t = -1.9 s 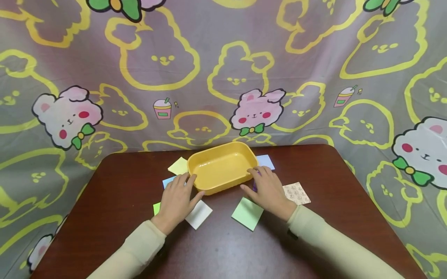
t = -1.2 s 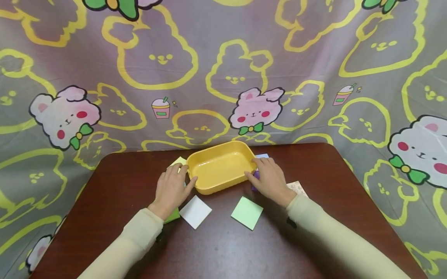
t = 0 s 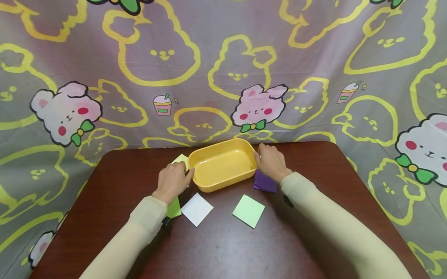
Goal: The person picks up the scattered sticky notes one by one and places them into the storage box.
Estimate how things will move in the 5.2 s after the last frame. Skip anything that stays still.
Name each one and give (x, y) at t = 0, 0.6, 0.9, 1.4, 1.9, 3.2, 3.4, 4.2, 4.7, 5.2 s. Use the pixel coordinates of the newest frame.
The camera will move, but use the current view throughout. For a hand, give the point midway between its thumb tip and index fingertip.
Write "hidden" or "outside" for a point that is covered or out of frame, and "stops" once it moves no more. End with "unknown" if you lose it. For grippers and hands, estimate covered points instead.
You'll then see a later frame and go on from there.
right hand: (258, 154) (256, 153) (256, 154) (256, 154) (258, 158) (260, 165) (259, 165) (259, 169) stops

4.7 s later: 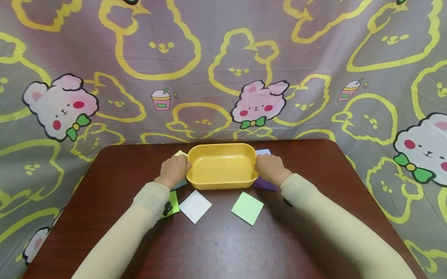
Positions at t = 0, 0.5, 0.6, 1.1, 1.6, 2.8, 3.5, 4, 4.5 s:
left hand: (186, 166) (186, 166) (186, 166) (186, 165) (188, 163) (205, 174) (214, 179) (220, 183) (224, 185)
right hand: (259, 167) (258, 167) (258, 167) (260, 166) (257, 164) (253, 174) (259, 178) (264, 177) (270, 175)

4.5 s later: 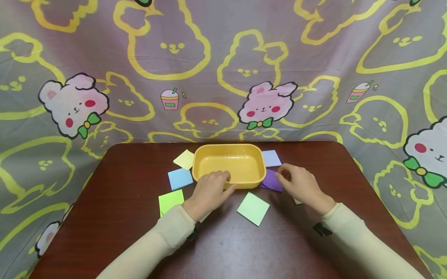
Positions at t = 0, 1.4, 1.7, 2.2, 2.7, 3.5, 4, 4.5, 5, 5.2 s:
left hand: (231, 185) (242, 190) (244, 190) (249, 187) (253, 184) (254, 183) (255, 182) (256, 181) (259, 179) (259, 179)
right hand: (277, 176) (287, 172) (286, 169) (281, 161) (272, 157) (265, 156) (266, 158) (269, 158) (270, 156) (272, 155)

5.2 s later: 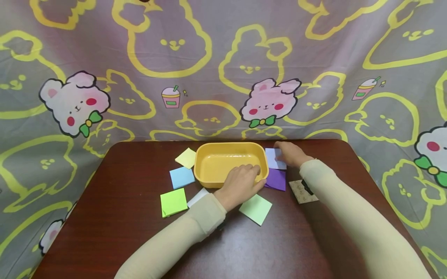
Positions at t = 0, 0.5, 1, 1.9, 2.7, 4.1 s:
pale lavender sticky note pad: (275, 158) (277, 159) (277, 158) (281, 154) (281, 151) (275, 149)
left hand: (262, 178) (261, 178) (260, 179) (262, 179) (261, 176) (256, 171)
right hand: (275, 154) (276, 154) (277, 154) (281, 149) (282, 146) (275, 144)

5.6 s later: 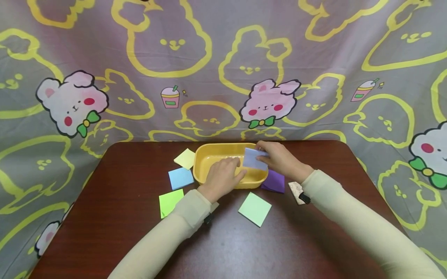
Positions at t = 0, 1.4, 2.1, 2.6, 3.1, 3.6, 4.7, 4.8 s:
pale lavender sticky note pad: (256, 159) (250, 168) (245, 171) (244, 172) stops
left hand: (242, 170) (236, 171) (235, 172) (233, 173) stops
right hand: (256, 156) (249, 166) (244, 168) (243, 168) stops

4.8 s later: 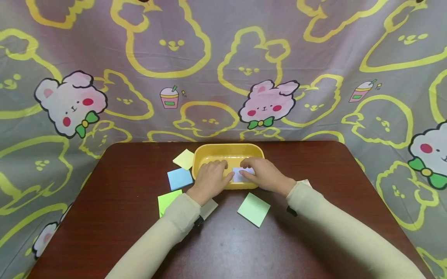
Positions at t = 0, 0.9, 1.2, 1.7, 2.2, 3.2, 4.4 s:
left hand: (230, 172) (224, 171) (220, 170) (215, 168) (211, 166) (201, 162) (189, 159)
right hand: (240, 170) (235, 171) (231, 172) (227, 172) (223, 172) unknown

